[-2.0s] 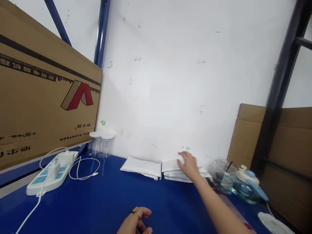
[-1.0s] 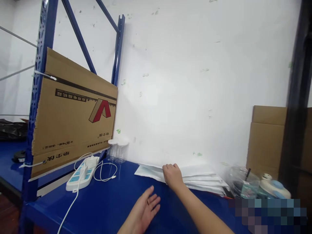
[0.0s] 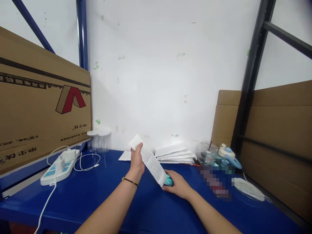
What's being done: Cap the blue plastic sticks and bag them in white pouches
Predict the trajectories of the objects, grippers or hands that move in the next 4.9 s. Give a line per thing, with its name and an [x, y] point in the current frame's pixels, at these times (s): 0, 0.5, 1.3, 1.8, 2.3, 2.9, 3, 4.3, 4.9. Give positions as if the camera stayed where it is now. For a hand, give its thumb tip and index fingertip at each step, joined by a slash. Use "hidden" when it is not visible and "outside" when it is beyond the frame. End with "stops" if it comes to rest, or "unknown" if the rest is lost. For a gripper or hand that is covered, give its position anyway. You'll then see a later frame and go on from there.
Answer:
white padded pouch: [149, 161] [137, 143] [109, 175] stops
blue plastic stick: hidden hidden hidden hidden [168, 175] [163, 168] stops
left hand: [142, 143]/[139, 141] [140, 129]/[135, 123] [149, 187]/[152, 171] [162, 185]/[161, 181] [159, 177]/[160, 181] [157, 168]/[158, 167] [159, 170]/[159, 169] [154, 167]/[154, 166] [158, 170]/[157, 171]
right hand: [164, 188]/[163, 170] [164, 185]/[163, 175] [210, 180]/[209, 160] [212, 185]/[204, 183] [176, 179]/[176, 184] [184, 173]/[182, 173] [182, 172]/[181, 173] [183, 171]/[183, 173] [178, 175]/[179, 177]

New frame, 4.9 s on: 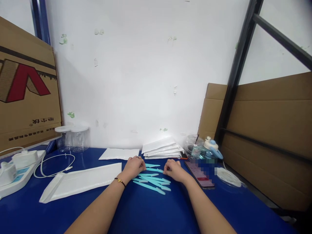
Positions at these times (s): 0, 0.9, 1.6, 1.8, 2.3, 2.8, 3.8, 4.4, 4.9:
left hand: [144, 168]/[143, 169] [140, 165]/[139, 165] [148, 171]/[147, 174] [147, 166]/[146, 169] [147, 173]/[146, 173] [143, 166]/[142, 167] [140, 166]/[140, 164] [144, 174]/[143, 173] [147, 178]/[146, 171]
right hand: [165, 171]/[167, 173] [168, 168]/[169, 168] [163, 173]/[164, 174] [164, 170]/[165, 171] [165, 185]/[167, 181] [169, 170]/[171, 170] [173, 169]/[174, 169] [155, 173]/[158, 178] [165, 169]/[170, 173]

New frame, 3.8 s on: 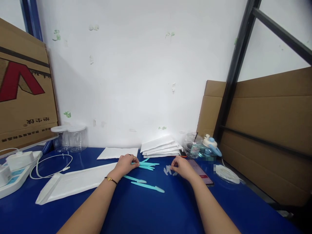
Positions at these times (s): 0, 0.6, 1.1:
left hand: [139, 165]/[139, 163] [143, 173]/[142, 172] [146, 177]/[145, 170]
right hand: [172, 167]/[173, 167] [154, 171]/[157, 176] [164, 167]/[169, 171]

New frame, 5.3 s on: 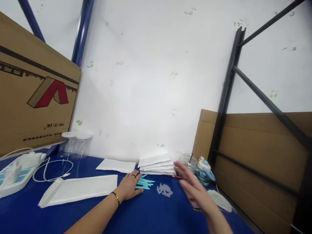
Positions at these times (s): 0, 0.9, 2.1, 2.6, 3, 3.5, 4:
left hand: [143, 191]/[143, 175] [147, 191]/[149, 183] [140, 184]/[140, 185] [144, 185]/[143, 189] [143, 183]/[146, 184] stops
right hand: [174, 182]/[172, 171] [163, 185]/[162, 177] [168, 184]/[166, 180] [166, 187]/[165, 187] [167, 183]/[165, 182] [160, 183]/[157, 183] [158, 183]/[157, 184]

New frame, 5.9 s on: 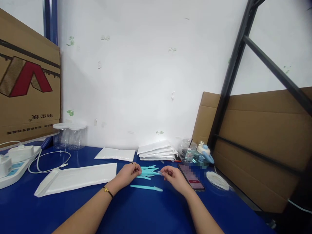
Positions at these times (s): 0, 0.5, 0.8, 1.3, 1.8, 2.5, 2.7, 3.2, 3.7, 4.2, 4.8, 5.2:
blue plastic stick: [149, 173] [150, 182] [146, 183] stops
clear plastic cap: [160, 173] [158, 184] [158, 185] [158, 185] [158, 185] [158, 185] [158, 185] [158, 185] [158, 185] hidden hidden hidden
clear plastic cap: hidden hidden hidden [164, 173] [157, 174] hidden hidden hidden hidden hidden hidden hidden
clear plastic cap: hidden hidden hidden hidden hidden [165, 175] [164, 176] [162, 173] [160, 169] [157, 175] hidden hidden
left hand: [141, 171]/[140, 174] [142, 179]/[142, 180] [137, 176]/[138, 175] [138, 175]/[137, 177] [141, 174]/[140, 175] [137, 175]/[139, 173] [137, 175]/[137, 177] [138, 169]/[137, 174] [140, 168]/[138, 173] [142, 172]/[140, 177] [137, 174]/[138, 174] [137, 174]/[137, 174]
right hand: [162, 173]/[161, 173] [170, 170]/[168, 170] [177, 176]/[175, 176] [166, 173]/[168, 174] [158, 177]/[161, 176] [169, 173]/[165, 172] [167, 176]/[164, 177] [166, 174]/[164, 175] [162, 169]/[162, 168] [158, 175]/[157, 173] [180, 176]/[179, 176] [174, 176]/[174, 177]

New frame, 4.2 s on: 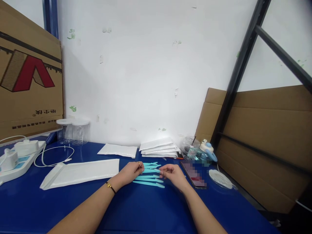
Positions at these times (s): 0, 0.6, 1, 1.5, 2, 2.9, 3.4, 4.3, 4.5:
clear plastic cap: hidden hidden hidden hidden hidden [169, 170] [171, 165] stops
left hand: [144, 168]/[143, 173] [139, 170]/[140, 170] [139, 170]/[139, 170] [143, 168]/[142, 168] [144, 168]/[142, 169] [140, 168]/[141, 168] [144, 167]/[144, 167] [143, 166]/[145, 168] [144, 168]/[147, 170]
right hand: [160, 171]/[159, 170] [182, 173]/[181, 173] [176, 173]/[176, 174] [162, 172]/[162, 172] [163, 171]/[162, 172] [172, 172]/[170, 172] [172, 172]/[169, 169] [172, 162]/[172, 164] [171, 163]/[171, 165]

